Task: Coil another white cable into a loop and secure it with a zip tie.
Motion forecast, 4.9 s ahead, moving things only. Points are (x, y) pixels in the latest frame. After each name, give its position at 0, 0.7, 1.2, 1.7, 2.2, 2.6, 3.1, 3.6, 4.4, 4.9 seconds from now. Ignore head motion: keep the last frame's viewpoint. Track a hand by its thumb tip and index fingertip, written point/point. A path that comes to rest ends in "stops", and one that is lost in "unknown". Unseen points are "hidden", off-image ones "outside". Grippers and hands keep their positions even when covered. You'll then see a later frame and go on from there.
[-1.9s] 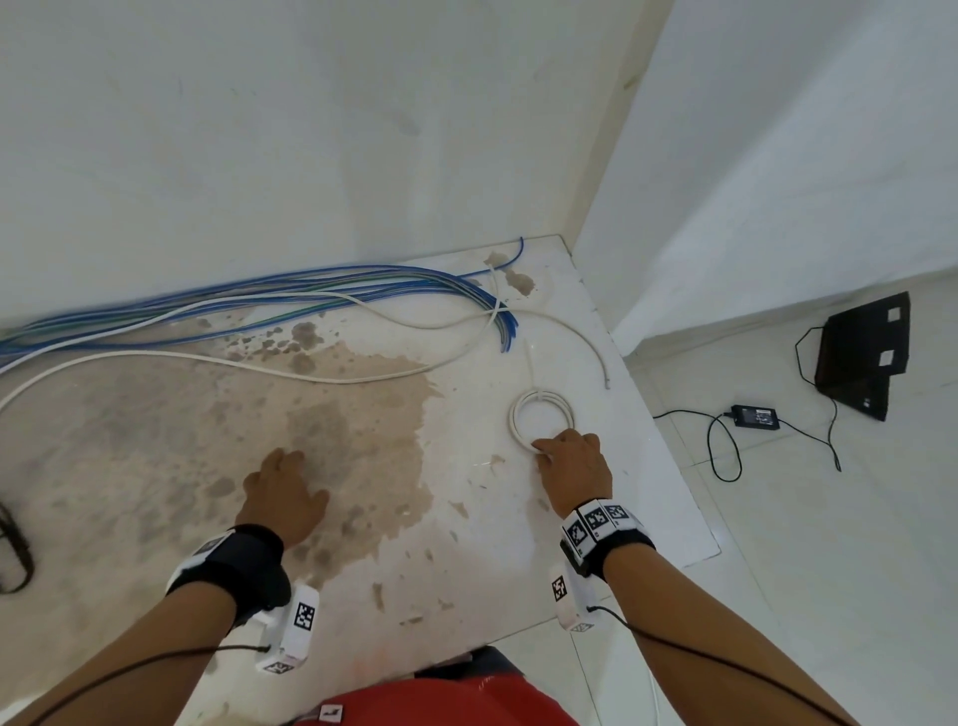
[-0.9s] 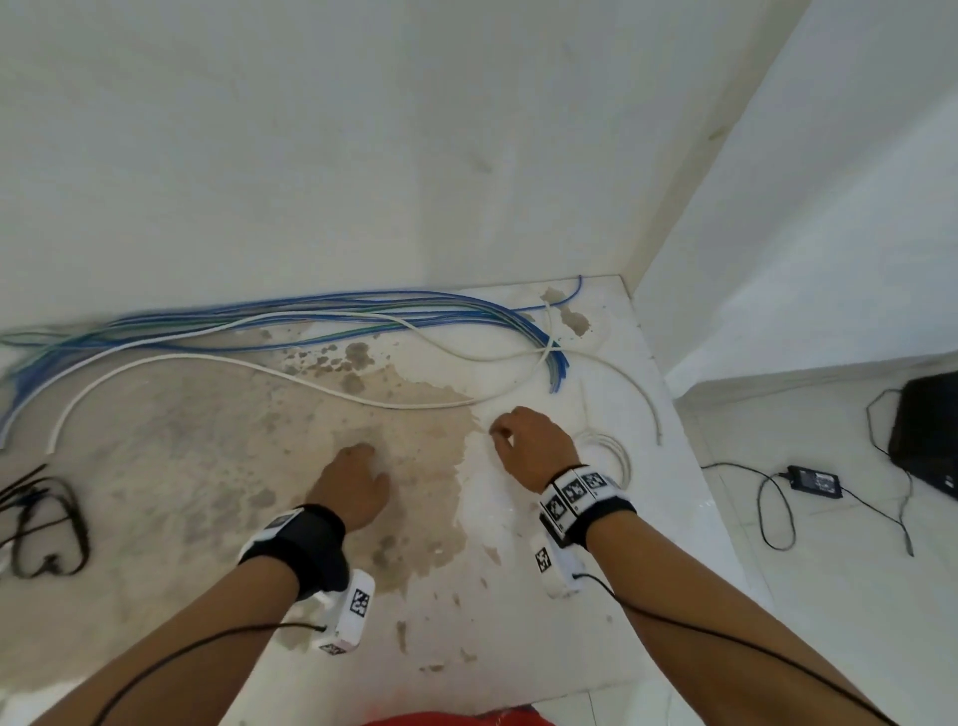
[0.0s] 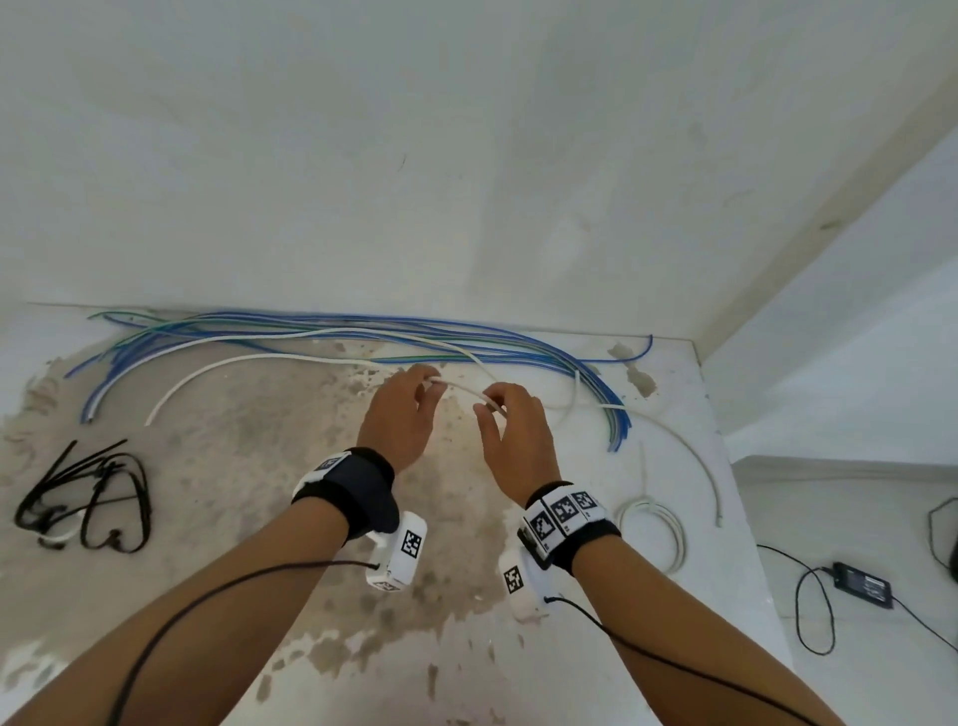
white cable: (374, 367) (405, 320) (349, 364) (295, 465) (283, 443) (299, 463) (299, 468) (253, 295) (248, 379) (285, 449)
left hand: (438, 383)/(438, 380) (393, 378)/(391, 399) (263, 385)/(290, 406) (215, 421)/(219, 454) (168, 398)/(199, 436) (207, 407)/(223, 437) (213, 405)/(229, 437) (67, 269)/(75, 284) (112, 356)/(112, 363) (193, 415)/(188, 442)
right hand: (483, 406)/(483, 402) (527, 353)/(499, 370) (364, 383)/(339, 399) (215, 420)/(214, 423) (217, 396)/(227, 414) (238, 403)/(224, 401) (239, 402)/(237, 414) (246, 402)/(188, 488) (341, 410)/(328, 417) (283, 398)/(279, 378)

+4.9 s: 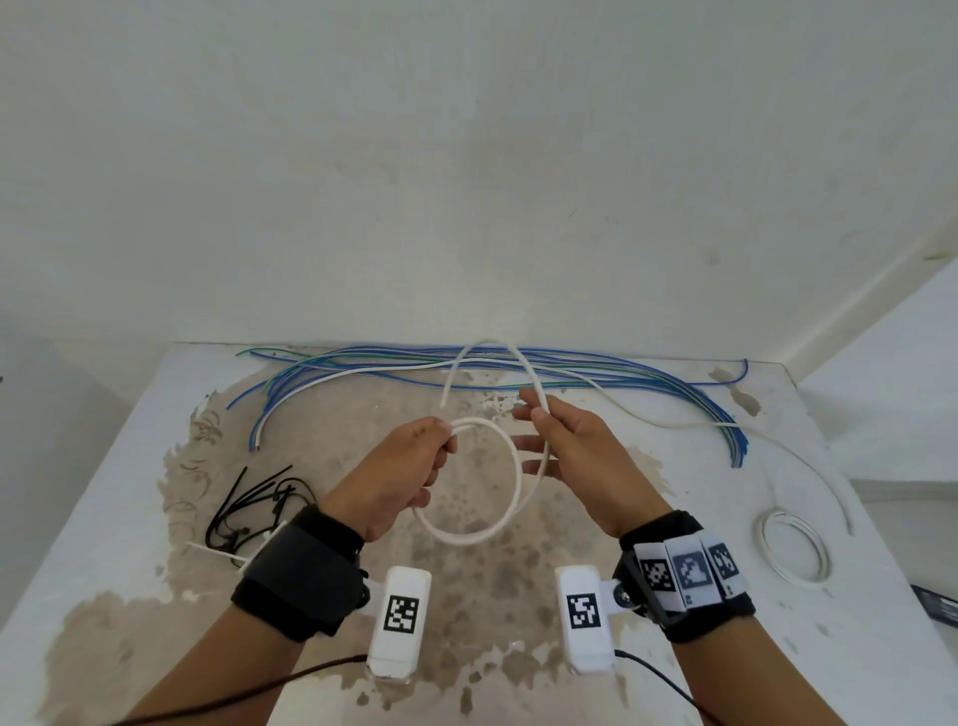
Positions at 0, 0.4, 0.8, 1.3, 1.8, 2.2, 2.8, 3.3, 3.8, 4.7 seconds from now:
white cable: (479, 464) (479, 486) (485, 498) (495, 514) (492, 514) (519, 513) (529, 415) (557, 428) (558, 427) (503, 409)
left hand: (446, 429)/(453, 451) (471, 394)/(472, 460) (477, 420)/(484, 465) (510, 464)/(486, 465) (492, 425)/(472, 468) (508, 427)/(498, 466) (461, 378)/(487, 406) (500, 399)/(526, 423) (507, 406)/(534, 406) (421, 375)/(453, 379)
right hand: (532, 411)/(513, 395) (501, 446)/(471, 434) (496, 449)/(494, 470) (500, 448)/(513, 486) (524, 418)/(517, 478) (536, 434)/(521, 444) (615, 441)/(599, 465) (590, 427)/(581, 446) (592, 411)/(583, 427) (594, 412)/(576, 453)

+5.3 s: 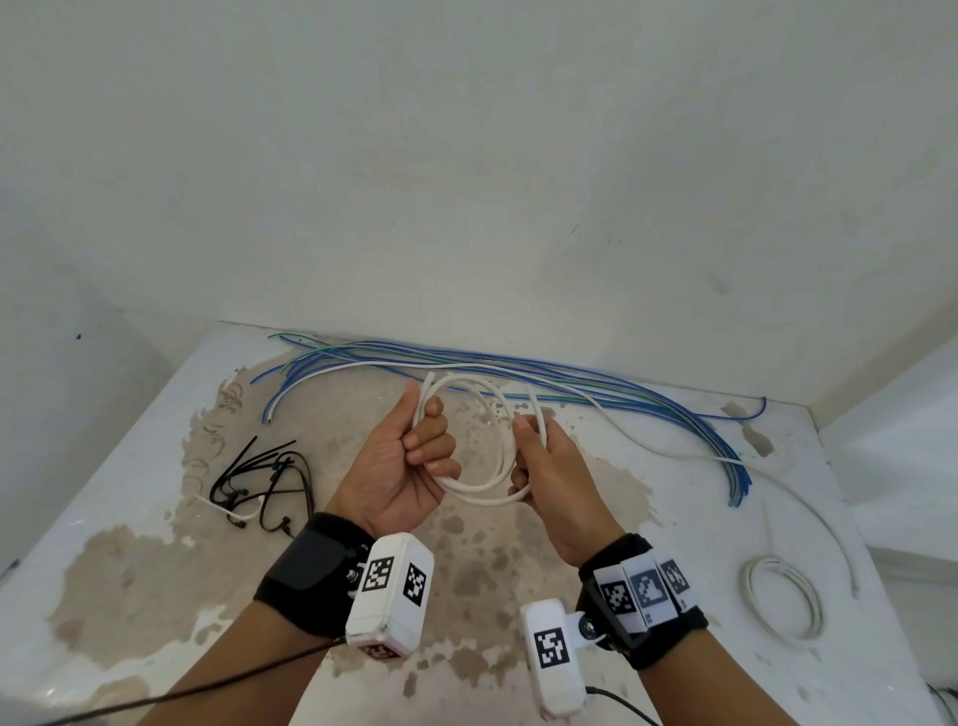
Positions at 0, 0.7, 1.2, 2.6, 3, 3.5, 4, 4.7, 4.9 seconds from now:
white cable: (474, 437) (435, 448) (368, 413) (334, 395) (351, 404) (367, 430) (379, 436) (385, 451) (385, 455)
left hand: (413, 381)/(433, 409) (377, 398)/(385, 420) (317, 375)/(327, 376) (276, 358)/(273, 369) (297, 361)/(300, 373) (330, 373)/(334, 399) (343, 386)/(340, 411) (353, 394)/(365, 416) (355, 395)/(362, 414)
right hand: (518, 418)/(507, 437) (474, 423)/(457, 437) (456, 404)/(423, 405) (402, 406)/(399, 409) (392, 401)/(395, 395) (405, 409)/(416, 424) (415, 391)/(412, 390) (410, 396)/(399, 404) (413, 393)/(396, 408)

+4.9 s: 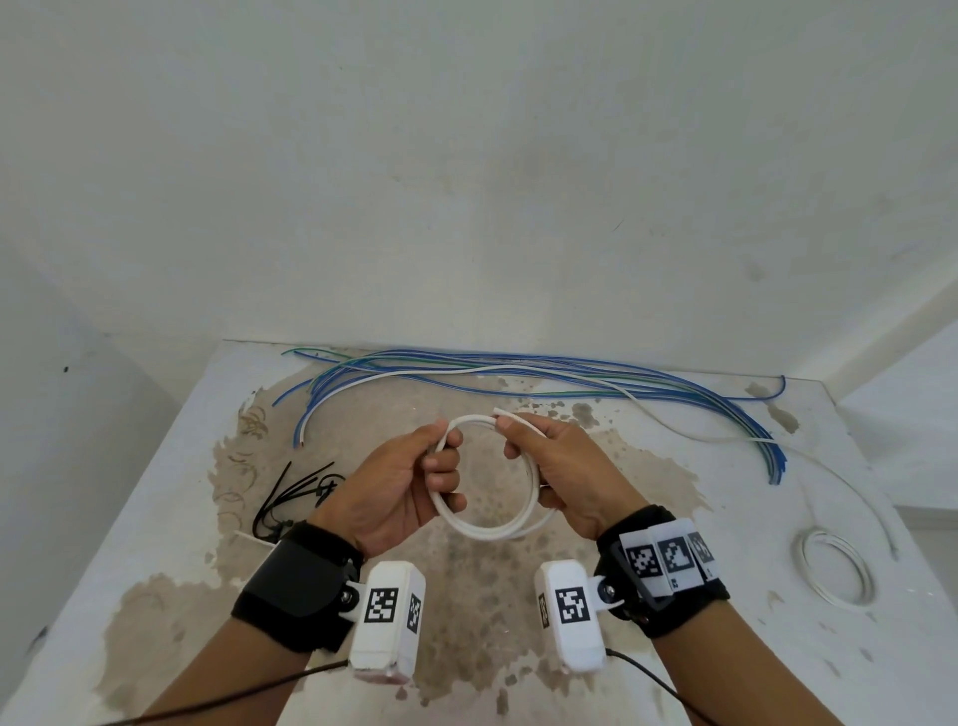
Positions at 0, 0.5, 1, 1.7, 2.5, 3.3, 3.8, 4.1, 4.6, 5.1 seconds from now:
white cable: (486, 476) (443, 426) (468, 470) (461, 504) (484, 522) (573, 525) (569, 500) (577, 489) (578, 484) (568, 493)
left hand: (444, 416)/(457, 436) (381, 377)/(395, 388) (444, 405)/(445, 431) (459, 426)/(456, 461) (475, 459)/(490, 476) (553, 461)/(573, 479) (543, 427)/(568, 429) (548, 417)/(574, 421) (551, 420)/(566, 430) (547, 426)/(562, 435)
right hand: (505, 408)/(490, 426) (530, 423)/(524, 434) (511, 410)/(503, 408) (481, 443)/(472, 428) (503, 455)/(507, 460) (581, 448)/(558, 464) (579, 429)/(547, 431) (595, 413)/(561, 419) (611, 411)/(572, 419) (585, 421)/(568, 432)

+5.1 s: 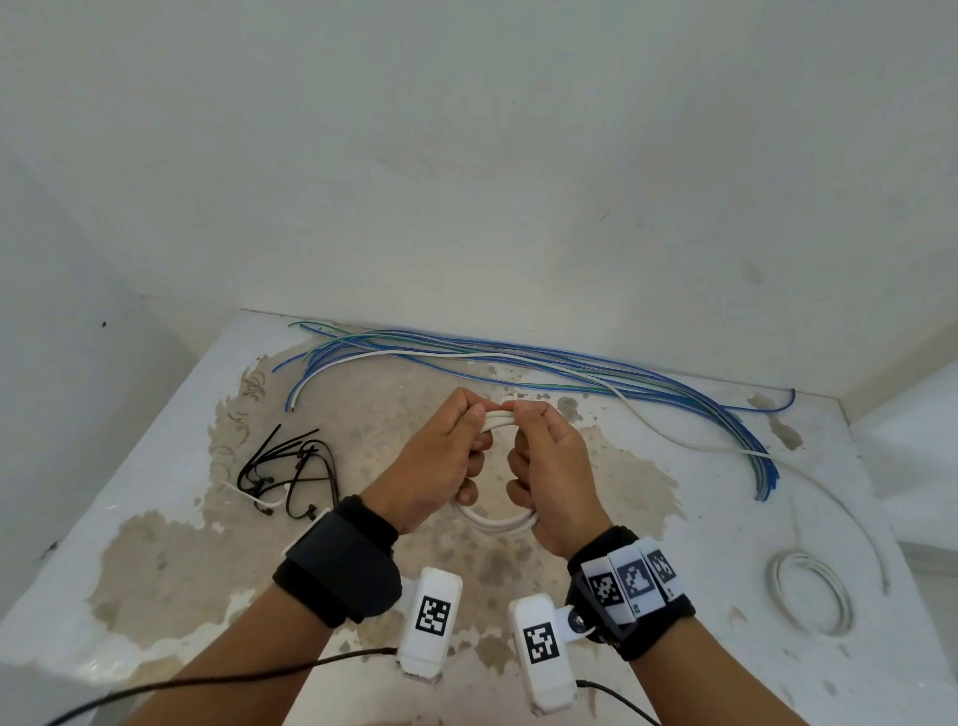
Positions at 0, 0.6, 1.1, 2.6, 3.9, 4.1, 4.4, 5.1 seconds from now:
white cable: (494, 473) (370, 496) (166, 503) (459, 471) (493, 462) (496, 463) (495, 461) (482, 479)
white zip tie: (260, 501) (260, 501) (252, 498) (466, 429) (497, 408) (502, 409) (507, 409) (495, 424)
left hand: (481, 406)/(499, 417) (360, 437)/(363, 452) (153, 452)/(162, 460) (452, 411)/(465, 417) (495, 390)/(495, 410) (499, 393)/(505, 405) (502, 399)/(510, 404) (487, 416)/(495, 431)
right hand: (520, 405)/(502, 414) (388, 435)/(366, 441) (254, 490)/(255, 497) (468, 447)/(461, 437) (509, 391)/(500, 419) (512, 394)/(504, 422) (519, 396)/(514, 418) (501, 393)/(499, 410)

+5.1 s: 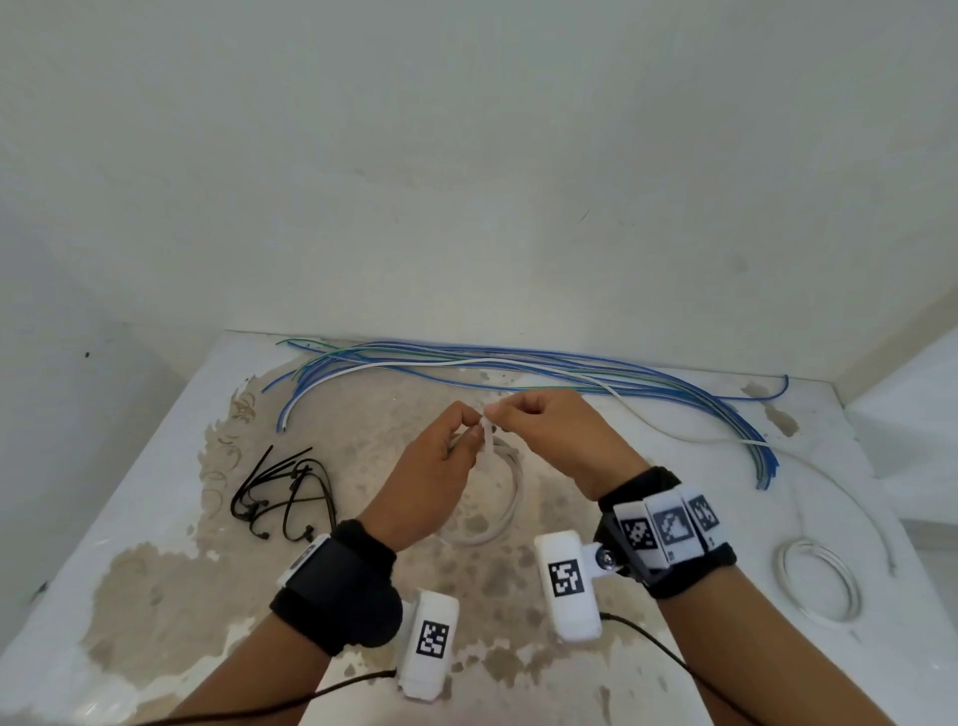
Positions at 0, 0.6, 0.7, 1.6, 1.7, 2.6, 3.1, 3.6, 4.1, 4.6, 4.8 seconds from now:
white cable: (477, 489) (488, 506) (489, 498) (490, 493) (489, 492) (486, 506) (482, 505) (482, 516) (488, 517) (487, 506) (486, 509)
white zip tie: (488, 431) (501, 416) (501, 409) (482, 412) (483, 412) (490, 416) (493, 419) (492, 422) (499, 411) (488, 397) (487, 400)
left hand: (478, 425)/(488, 440) (488, 427)/(492, 446) (485, 422)/(489, 444) (475, 422)/(486, 441) (475, 423)/(487, 440) (482, 427)/(483, 445) (482, 426)/(488, 442) (480, 433)/(484, 458) (502, 429)/(489, 455) (492, 414)/(486, 450) (494, 429)/(484, 455)
right hand: (491, 400)/(491, 418) (502, 375)/(508, 386) (504, 364)/(506, 383) (499, 435)/(491, 439) (499, 433)/(491, 442) (488, 405)/(486, 420) (490, 401)/(495, 416) (491, 401)/(495, 416) (493, 399)/(497, 410) (487, 387)/(488, 400) (486, 388)/(487, 403)

